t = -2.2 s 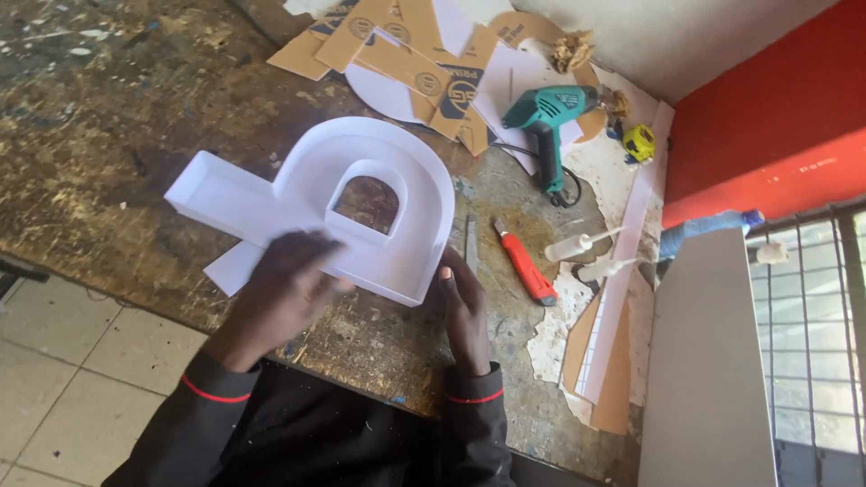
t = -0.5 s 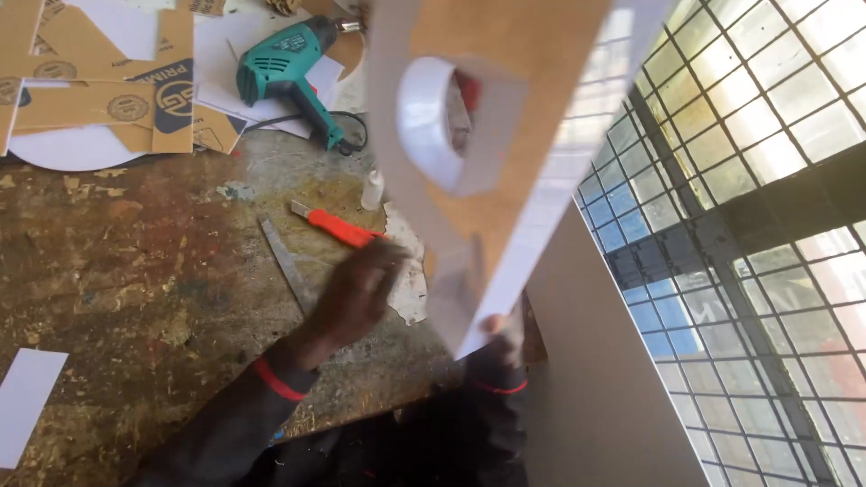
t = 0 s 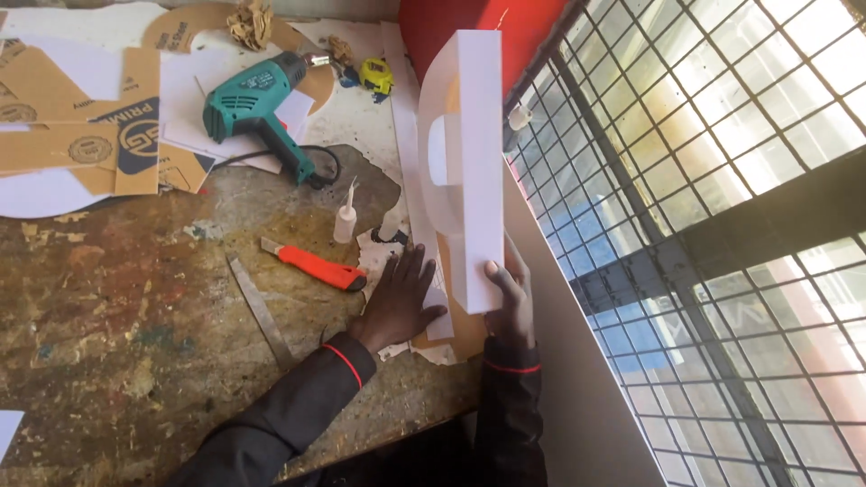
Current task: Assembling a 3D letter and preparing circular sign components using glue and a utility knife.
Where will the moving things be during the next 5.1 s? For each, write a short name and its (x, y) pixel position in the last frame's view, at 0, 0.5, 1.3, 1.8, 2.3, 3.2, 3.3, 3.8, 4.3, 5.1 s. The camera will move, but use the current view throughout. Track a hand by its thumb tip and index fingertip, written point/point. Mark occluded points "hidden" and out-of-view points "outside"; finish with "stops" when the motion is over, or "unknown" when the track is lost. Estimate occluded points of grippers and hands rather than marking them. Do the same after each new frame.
3D letter P: (463, 162) (403, 136) (429, 81) (449, 92) (432, 112) (401, 93) (377, 76) (354, 55) (346, 41) (349, 40)
long white strip: (413, 189) (413, 189) (413, 189) (404, 198) (383, 169) (338, 193) (337, 191) (298, 181) (313, 193) (313, 193)
teal heat gun: (254, 101) (254, 101) (254, 101) (254, 101) (234, 103) (213, 119) (211, 121) (171, 126) stops
yellow tape measure: (376, 76) (376, 76) (376, 76) (369, 61) (324, 63) (243, 68) stops
crumpled brown paper: (250, 23) (250, 23) (250, 23) (250, 23) (241, 19) (212, 25) stops
orange utility knife: (317, 266) (317, 266) (317, 266) (317, 266) (317, 266) (316, 278) (316, 279) (290, 283) (277, 278) (277, 278)
small white glue bottle: (345, 223) (345, 223) (345, 223) (345, 223) (345, 223) (333, 234) (330, 236) (298, 250) (290, 243) (290, 243)
small white glue bottle: (387, 224) (387, 224) (387, 224) (387, 224) (387, 224) (338, 264) (338, 266) (308, 281) (297, 273) (297, 273)
left hand: (445, 309)/(430, 263) (431, 316)/(418, 270) (354, 136)/(348, 118) (408, 94)/(401, 76) (353, 78)/(334, 56) (362, 157)/(340, 120) (359, 158)/(337, 122) (321, 161)/(309, 120) (333, 122)/(323, 80) (332, 120)/(326, 80)
right hand: (486, 265)/(488, 214) (409, 200)/(428, 166) (440, 161)/(439, 133) (453, 140)/(454, 114) (503, 191)/(503, 162) (423, 176)/(432, 139) (400, 162)/(409, 126) (324, 125)/(340, 99) (350, 121)/(364, 99) (350, 131)/(359, 107)

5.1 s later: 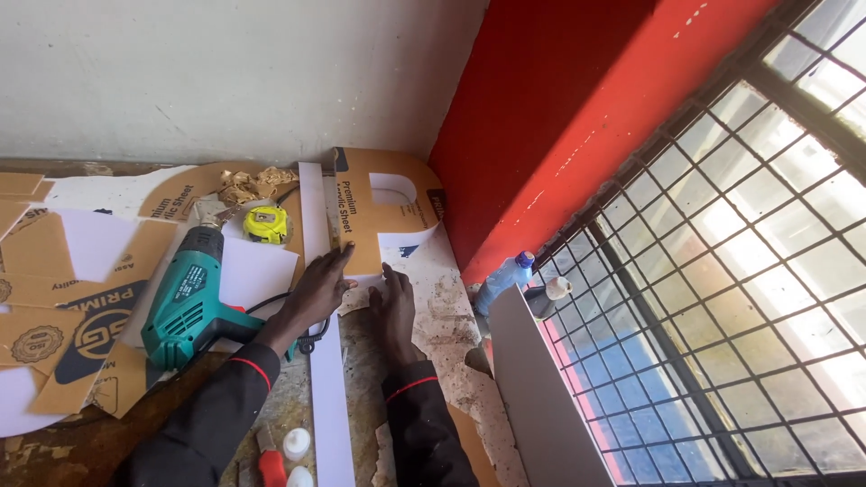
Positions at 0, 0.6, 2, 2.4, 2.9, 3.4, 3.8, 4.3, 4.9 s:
3D letter P: (379, 206) (376, 204) (358, 216) stops
long white strip: (325, 338) (325, 338) (325, 338) (325, 338) (325, 338) (325, 361) (321, 367) (312, 370) (362, 320)
teal heat gun: (187, 298) (187, 298) (187, 298) (187, 298) (187, 298) (187, 298) (187, 297) (118, 326) (75, 348)
left hand: (356, 284)/(353, 244) (348, 283)/(356, 244) (158, 474)/(180, 439) (162, 463)/(176, 445) (118, 445)/(129, 422) (124, 433)/(130, 413) (185, 354)/(119, 317) (113, 382)/(36, 353) (65, 396)/outside
right hand: (373, 291)/(385, 266) (369, 282)/(380, 264) (378, 386)/(379, 373) (368, 398)/(338, 376) (339, 376)/(334, 385) (319, 371)/(314, 375) (321, 366)/(317, 366) (273, 405)/(304, 347) (352, 384)/(384, 336)

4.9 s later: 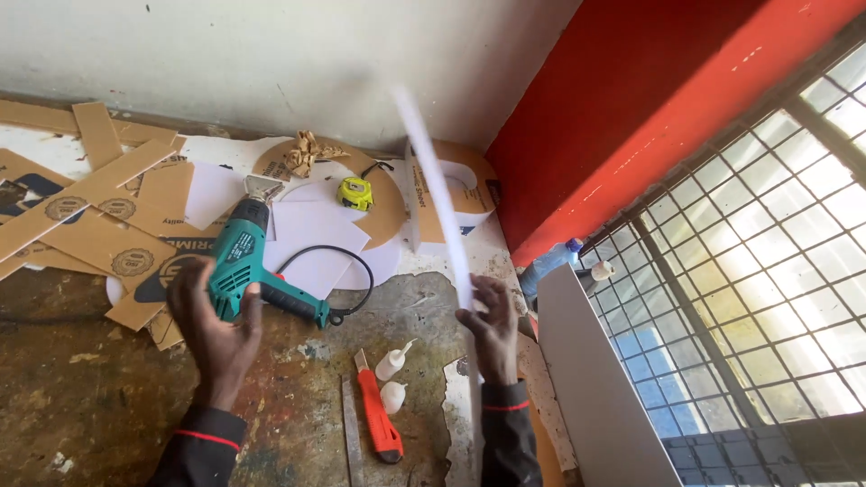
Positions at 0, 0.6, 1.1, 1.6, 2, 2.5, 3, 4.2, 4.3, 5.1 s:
C-shaped acrylic piece: (345, 157) (345, 157) (386, 169) (449, 127) (477, 146) (141, 368) (144, 471) (123, 449) (142, 442) outside
long white strip: (457, 264) (485, 283) stops
small white rectangular piece: outside outside outside outside outside outside outside outside outside (434, 465)
left hand: (261, 284)/(219, 255) (392, 243)/(372, 218) (399, 233)/(378, 192) (437, 189)/(439, 130) (397, 278)/(434, 242) (326, 439)/(273, 403) outside outside outside outside
right hand: (455, 308)/(478, 276) (408, 298)/(411, 283) (409, 293)/(412, 281) (415, 286)/(414, 278) (449, 268)/(439, 263) (451, 266)/(442, 262) (512, 295)/(509, 284) outside outside outside/(469, 459)

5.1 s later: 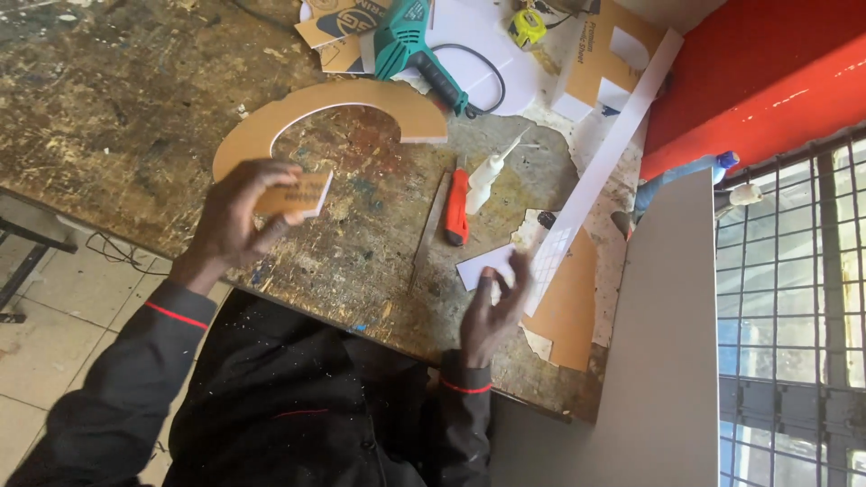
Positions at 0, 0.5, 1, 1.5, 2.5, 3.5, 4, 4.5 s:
C-shaped acrylic piece: (291, 111) (344, 190) (375, 175) (370, 133) (367, 101) (355, 107) stops
long white strip: (595, 176) (595, 176) (595, 176) (595, 176) (601, 164) (608, 123) (475, 36) (495, 131)
left hand: (295, 217)/(291, 183) (121, 173)/(140, 162) (244, 230)/(244, 224) (318, 288)/(317, 260) (402, 238)/(392, 243) (364, 219)/(381, 214) (380, 257)/(380, 194) (305, 232)/(315, 172)
right hand: (486, 267)/(527, 252) (379, 232)/(403, 201) (348, 216)/(367, 186) (369, 183)/(371, 156) (547, 221)/(580, 214) (548, 216)/(568, 189) (385, 179)/(421, 130) (484, 101)/(505, 71)

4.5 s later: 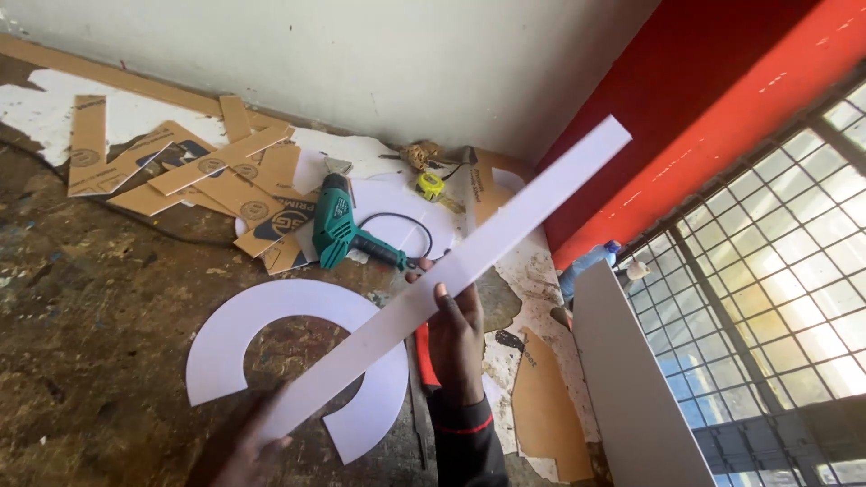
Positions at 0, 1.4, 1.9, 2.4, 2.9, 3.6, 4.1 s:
long white strip: (440, 281) (337, 373) (301, 364) (381, 376) (301, 318) (241, 307) (235, 281)
flat metal file: (415, 413) (415, 413) (415, 413) (415, 413) (413, 386) (411, 355) (410, 368)
left hand: (284, 436)/(284, 370) (399, 385)/(432, 363) (323, 375)/(347, 348) (282, 371)/(306, 343) (252, 381)/(262, 345) (223, 297)/(217, 314) (239, 283)/(232, 280)
right hand: (440, 288)/(445, 255) (455, 376)/(447, 347) (486, 378)/(475, 353) (509, 385)/(494, 366) (439, 359)/(431, 341) (421, 425)/(419, 409) (401, 419)/(419, 409)

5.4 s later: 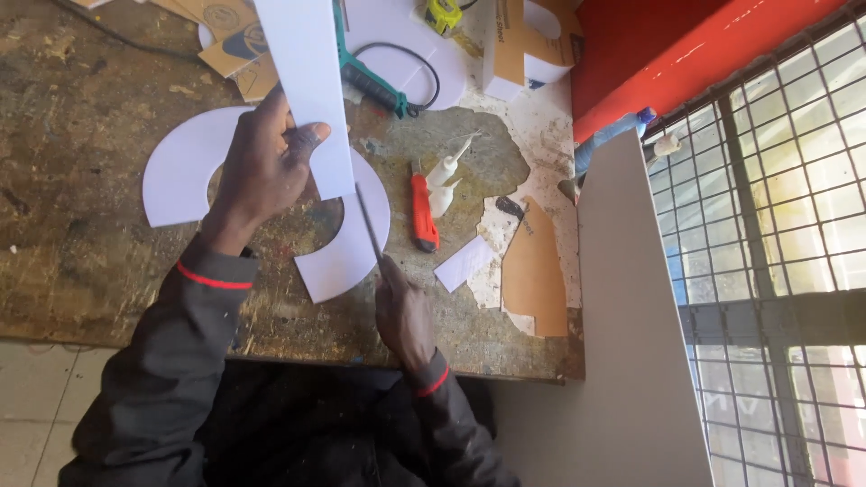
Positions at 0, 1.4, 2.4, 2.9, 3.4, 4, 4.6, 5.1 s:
long white strip: (300, 41) (311, 22) (342, 25) (295, 83) (292, 46) (267, 24) outside outside
flat metal file: (369, 227) (336, 222) (379, 187) (362, 180) (345, 195) (338, 226) (313, 244) (397, 212)
left hand: (323, 130)/(320, 92) (325, 108)/(320, 85) (351, 118)/(344, 102) (315, 174)/(321, 179) (313, 172)/(323, 169) (301, 166)/(303, 156) (297, 169)/(290, 165) (295, 178)/(294, 165)
right hand: (384, 281)/(381, 256) (363, 281)/(358, 247) (376, 213)/(366, 201) (357, 241)/(361, 211) (358, 263)/(357, 224) (357, 278)/(348, 244) (341, 284)/(325, 248) (396, 283)/(387, 256)

